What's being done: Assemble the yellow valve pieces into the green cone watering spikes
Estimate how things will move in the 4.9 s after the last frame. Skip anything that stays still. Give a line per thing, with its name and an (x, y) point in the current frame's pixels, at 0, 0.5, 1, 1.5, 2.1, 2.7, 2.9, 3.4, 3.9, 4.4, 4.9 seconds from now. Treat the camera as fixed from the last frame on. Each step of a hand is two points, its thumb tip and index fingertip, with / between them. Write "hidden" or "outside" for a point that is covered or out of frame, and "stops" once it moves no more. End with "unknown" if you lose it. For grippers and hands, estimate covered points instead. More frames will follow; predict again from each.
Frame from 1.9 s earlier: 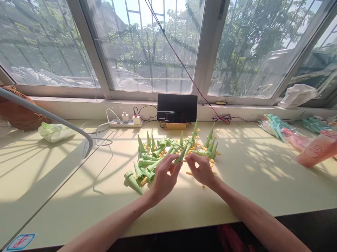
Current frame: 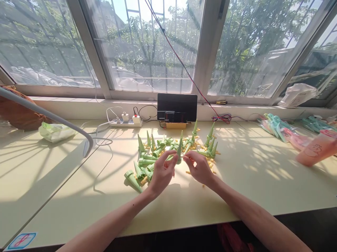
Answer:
green cone watering spike: (179, 153) (177, 158) (178, 160) (178, 162) (180, 164) (180, 159) (180, 156) (176, 159) (179, 160) (181, 158) (181, 156)
left hand: (178, 157)/(177, 156) (173, 152)/(173, 169) (177, 155)/(178, 169) (178, 156)/(178, 169) (181, 160)/(179, 161) (181, 161)/(181, 161) (181, 160)/(180, 158) (173, 152)/(180, 170) (176, 154)/(183, 170) (182, 162)/(184, 160) (182, 164)/(185, 155)

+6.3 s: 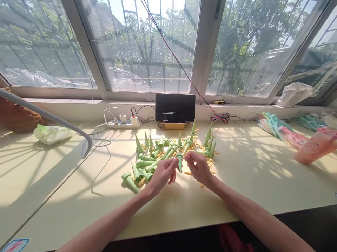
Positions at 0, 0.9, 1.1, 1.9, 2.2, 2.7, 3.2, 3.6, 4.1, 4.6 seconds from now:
green cone watering spike: (180, 162) (178, 158) (181, 154) (179, 163) (177, 158) (178, 160) (179, 161) (180, 164) (180, 162) (182, 157)
left hand: (179, 159)/(180, 172) (179, 164)/(179, 155) (176, 158)/(178, 161) (179, 161)/(180, 171) (182, 165)/(184, 161) (179, 164)/(183, 157) (176, 156)/(183, 173) (180, 161)/(181, 174) (183, 167)/(179, 166) (178, 159)/(178, 159)

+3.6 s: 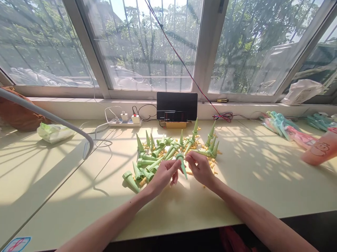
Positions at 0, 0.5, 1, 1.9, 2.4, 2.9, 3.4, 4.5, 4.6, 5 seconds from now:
green cone watering spike: (182, 164) (181, 162) (184, 157) (180, 160) (181, 161) (181, 160) (184, 166) (181, 158) (180, 162) (181, 164)
left hand: (181, 161)/(183, 174) (184, 167)/(181, 166) (179, 159)/(180, 159) (185, 165)/(186, 166) (181, 164)/(186, 158) (178, 156)/(183, 174) (185, 165)/(180, 171) (176, 155)/(184, 170) (176, 155)/(186, 171) (179, 158)/(183, 172)

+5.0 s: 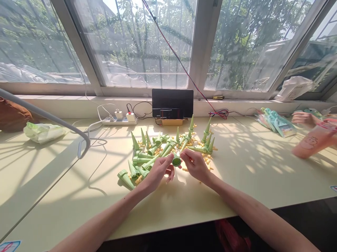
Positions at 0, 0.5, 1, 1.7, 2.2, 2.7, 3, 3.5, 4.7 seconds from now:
green cone watering spike: (176, 160) (175, 155) (178, 153) (178, 158) (179, 159) (181, 151) (177, 158) stops
yellow valve piece: (181, 155) (180, 154) (182, 151) (181, 154) (182, 153) (186, 150) (182, 156) (182, 155) (182, 152)
left hand: (174, 155)/(179, 168) (178, 162)/(181, 155) (175, 158)/(176, 150) (178, 157)/(177, 169) (181, 164)/(175, 160) (172, 154)/(176, 157) (173, 152)/(182, 170) (181, 162)/(183, 163) (178, 155)/(179, 169)
right hand: (182, 154)/(187, 163) (181, 153)/(188, 162) (184, 149)/(188, 159) (184, 152)/(190, 162) (183, 151)/(190, 161) (186, 148)/(189, 159) (183, 153)/(190, 162) (183, 153)/(191, 162) (185, 150)/(192, 160)

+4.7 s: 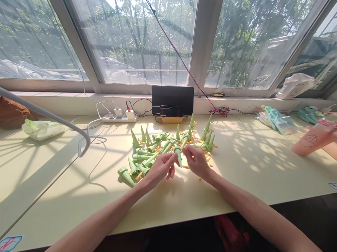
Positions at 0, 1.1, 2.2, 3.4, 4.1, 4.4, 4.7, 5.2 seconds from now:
green cone watering spike: (179, 155) (178, 156) (178, 160) (178, 159) (174, 165) (173, 164) (170, 160) (170, 160)
yellow valve piece: (182, 150) (182, 151) (181, 156) (181, 155) (177, 164) stops
left hand: (177, 153)/(178, 167) (183, 160)/(175, 163) (181, 159)/(182, 152) (182, 159)/(182, 152) (177, 164)/(177, 152) (176, 161)/(176, 151) (187, 178)/(189, 180) (189, 184)/(182, 192)
right hand: (185, 148)/(191, 157) (182, 149)/(188, 160) (178, 159)/(184, 161) (178, 160)/(185, 161) (186, 144)/(191, 152) (186, 145)/(191, 152) (187, 143)/(189, 148) (191, 135)/(198, 146)

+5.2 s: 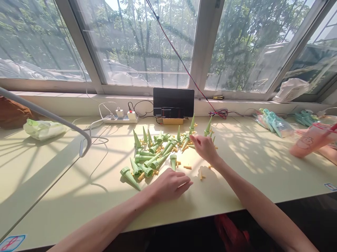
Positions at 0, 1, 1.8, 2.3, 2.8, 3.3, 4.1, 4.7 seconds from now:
small yellow valve cap: hidden (176, 144) (178, 149) (180, 153) (181, 152) (178, 154) (185, 144) (183, 146)
left hand: (190, 184)/(184, 192) (186, 171)/(178, 176) (174, 154)/(178, 145) (177, 156)/(183, 150) (177, 157)/(179, 152) (176, 157)/(176, 159) (176, 159)/(176, 155) (178, 160)/(177, 160)
right hand: (192, 136)/(198, 147) (178, 145)/(179, 146) (183, 152)/(182, 154) (182, 157)/(179, 156) (183, 155)/(181, 153) (179, 158)/(178, 157) (187, 147)/(185, 146) (186, 148)/(184, 147)

